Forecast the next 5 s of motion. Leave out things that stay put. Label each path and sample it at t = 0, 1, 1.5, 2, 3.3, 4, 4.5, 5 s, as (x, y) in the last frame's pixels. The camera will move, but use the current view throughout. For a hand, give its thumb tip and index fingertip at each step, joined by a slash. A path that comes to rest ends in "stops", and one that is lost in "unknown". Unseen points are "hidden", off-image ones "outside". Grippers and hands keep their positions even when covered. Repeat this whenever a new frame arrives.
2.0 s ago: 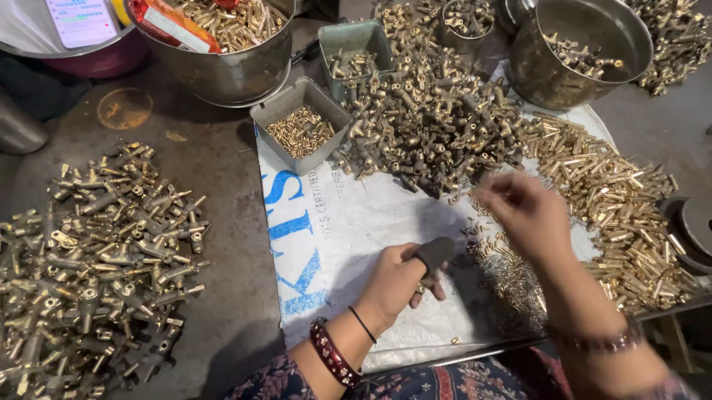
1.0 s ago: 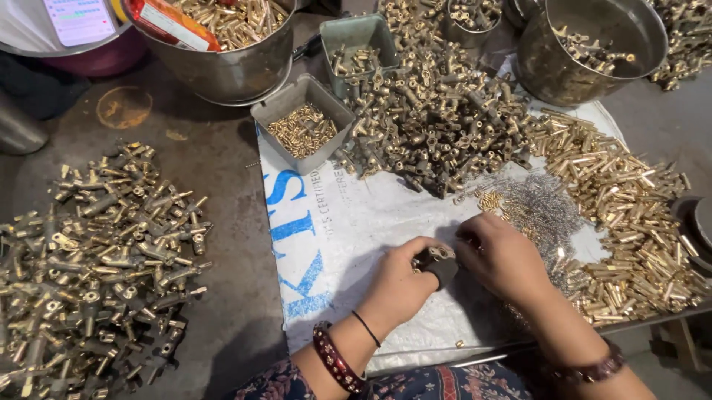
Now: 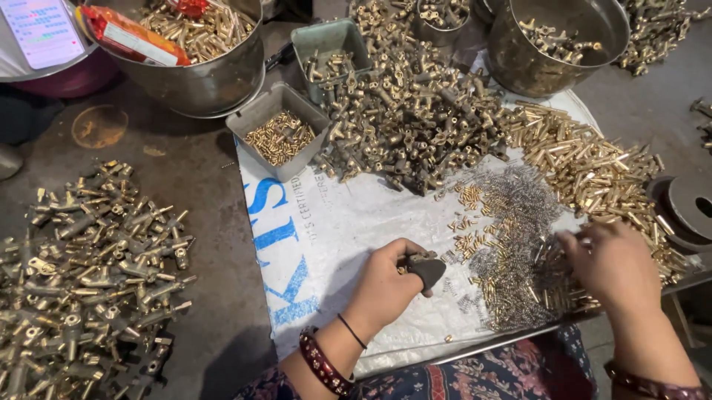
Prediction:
bunch of brass valve fittings: (416, 261) (431, 277) (422, 306) (409, 280) (405, 282) (414, 253) (422, 263) (411, 247)
left hand: (427, 273)/(430, 262) (433, 297)/(448, 277) (445, 282)/(454, 293) (415, 237)/(433, 270) (416, 251)/(425, 266) (434, 262)/(424, 240) (417, 282)/(429, 254) (425, 257)/(429, 244)
right hand: (559, 235)/(578, 232) (475, 255)/(475, 249) (451, 280)/(461, 271) (460, 213)/(464, 205) (422, 189)/(425, 167) (465, 207)/(460, 193) (473, 201)/(474, 190) (489, 236)/(483, 219)

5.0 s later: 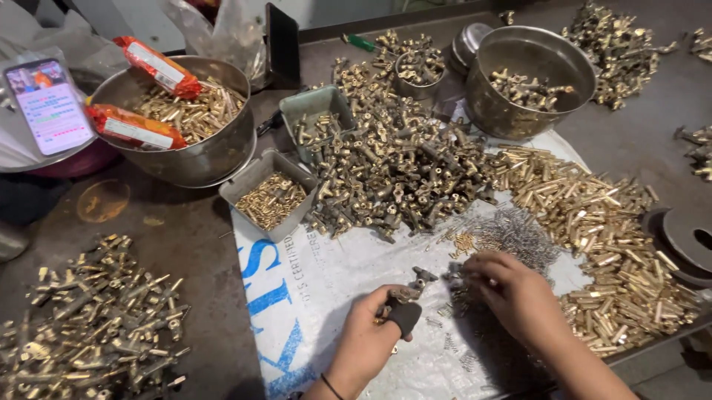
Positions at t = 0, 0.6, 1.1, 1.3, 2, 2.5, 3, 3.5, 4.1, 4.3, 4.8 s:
bunch of brass valve fittings: (396, 302) (406, 317) (397, 304) (399, 304) (416, 324) (421, 325) (417, 340) (404, 359) (394, 338) (395, 341) (397, 352)
left hand: (411, 313)/(415, 298) (410, 334)/(416, 314) (413, 315)/(409, 301) (415, 313)/(416, 305) (430, 336)/(434, 323) (425, 343)/(434, 320) (432, 354)/(442, 332) (423, 318)/(437, 331) (393, 290)/(415, 318) (390, 302)/(415, 311) (406, 305)/(422, 331)
right hand: (476, 285)/(468, 267) (441, 300)/(433, 280) (508, 278)/(509, 260) (600, 267)/(598, 249) (567, 267)/(574, 254) (468, 307)/(461, 291) (444, 336)/(446, 322) (464, 281)/(454, 264) (437, 296)/(434, 281) (424, 328)/(419, 314) (427, 343)/(425, 329)

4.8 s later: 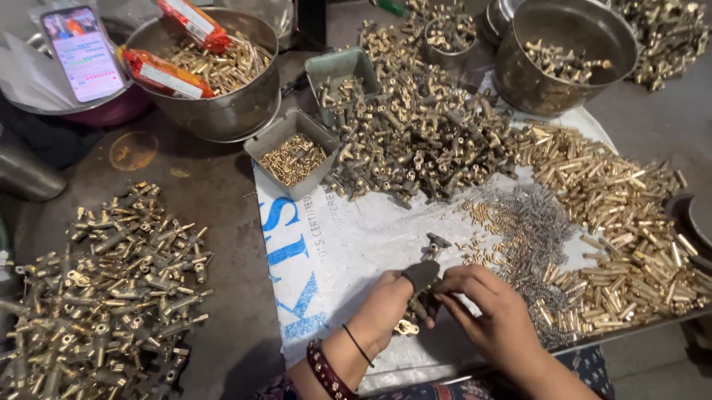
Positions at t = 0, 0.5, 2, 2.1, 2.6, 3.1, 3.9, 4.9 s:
dark brass valve fitting: (434, 246) (434, 246) (433, 307) (451, 292) (445, 288) (431, 292) (448, 318) (418, 291)
left hand: (427, 268)/(440, 293) (263, 275)/(269, 249) (430, 324)/(440, 312) (453, 310)/(461, 294) (461, 302)/(468, 294) (434, 308)/(447, 301) (443, 311)/(450, 319) (414, 255)/(426, 289)
right hand: (445, 303)/(445, 289) (503, 294)/(508, 282) (471, 269)/(465, 257) (482, 285)/(478, 273) (594, 232)/(598, 220) (461, 294)/(454, 284) (462, 298)/(461, 290) (443, 293)/(440, 281)

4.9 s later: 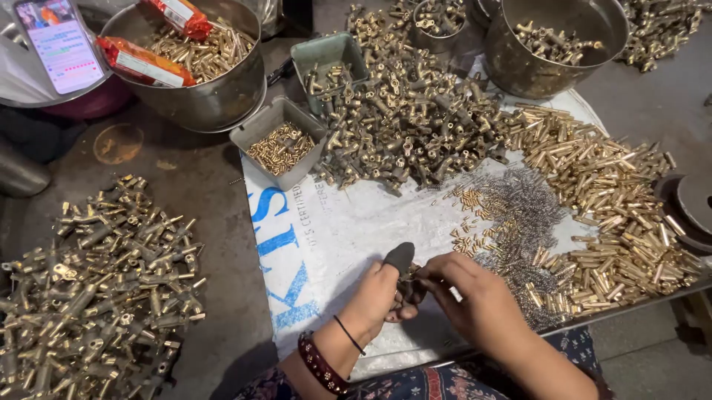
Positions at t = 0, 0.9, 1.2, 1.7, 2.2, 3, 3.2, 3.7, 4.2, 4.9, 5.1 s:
bunch of brass valve fittings: hidden hidden hidden (407, 255) (415, 274) (418, 272) (416, 272) (416, 284) (407, 273) (420, 272) (423, 279)
left hand: (403, 248)/(416, 282) (389, 237)/(423, 272) (389, 241)/(426, 263) (420, 266)/(425, 261) (430, 284)/(439, 280) (428, 287)/(438, 282) (435, 285)/(435, 282) (423, 300)/(434, 287) (418, 285)/(433, 274) (419, 291)/(432, 279) (427, 297)/(431, 284)
right hand: (432, 286)/(429, 274) (489, 168)/(499, 153) (504, 162)/(511, 154) (454, 264)/(455, 252) (455, 267)/(459, 252) (453, 283)/(446, 275) (454, 282)/(447, 274) (436, 284)/(435, 273) (552, 227)/(565, 214) (461, 269)/(458, 255) (457, 267)/(448, 255)

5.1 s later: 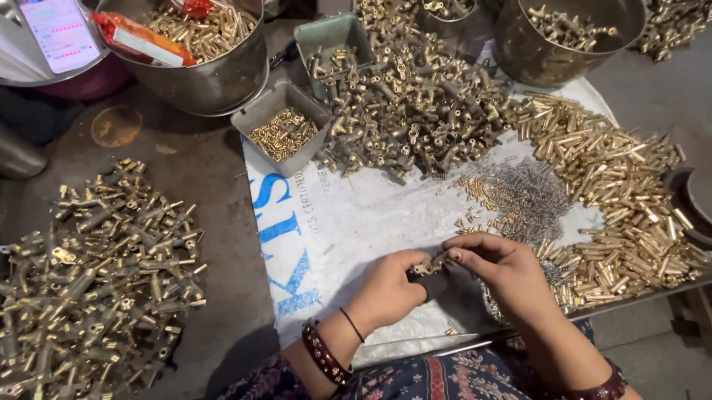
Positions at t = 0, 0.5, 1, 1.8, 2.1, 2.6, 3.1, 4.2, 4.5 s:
bunch of brass valve fittings: (424, 269) (424, 292) (405, 276) (405, 279) (402, 282) (407, 333) (412, 301) (409, 274) (401, 256)
left hand: (428, 287)/(432, 274) (435, 277)/(445, 283) (406, 234)/(423, 269) (403, 249)/(416, 261) (409, 242)/(423, 266) (429, 313)/(431, 340) (433, 274)/(443, 283) (435, 268)/(433, 280) (423, 265)/(421, 233)
right hand: (460, 257)/(451, 245) (454, 283)/(445, 266) (449, 263)/(453, 253) (422, 270)/(427, 257) (422, 273)/(424, 260) (327, 290)/(312, 274) (478, 194)/(479, 179) (438, 198)/(445, 188) (427, 237)/(428, 227)

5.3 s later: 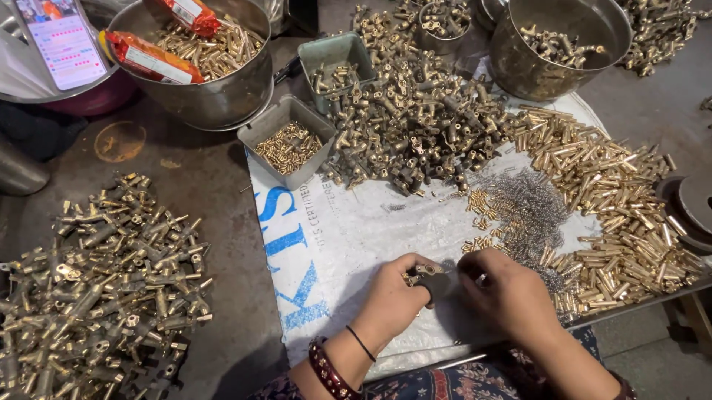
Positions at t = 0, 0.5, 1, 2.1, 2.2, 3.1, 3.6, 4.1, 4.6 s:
left hand: (436, 284)/(441, 274) (432, 288)/(444, 268) (435, 293)/(444, 278) (433, 299)/(445, 285) (434, 298)/(444, 285) (436, 296)/(446, 283) (443, 290)/(448, 280) stops
right hand: (462, 281)/(461, 265) (456, 287)/(452, 272) (463, 275)/(458, 262) (559, 237)/(553, 230) (557, 238)/(550, 230) (471, 213)/(466, 200) (451, 225)/(443, 215) (488, 252)/(483, 242) (574, 222)/(575, 219)

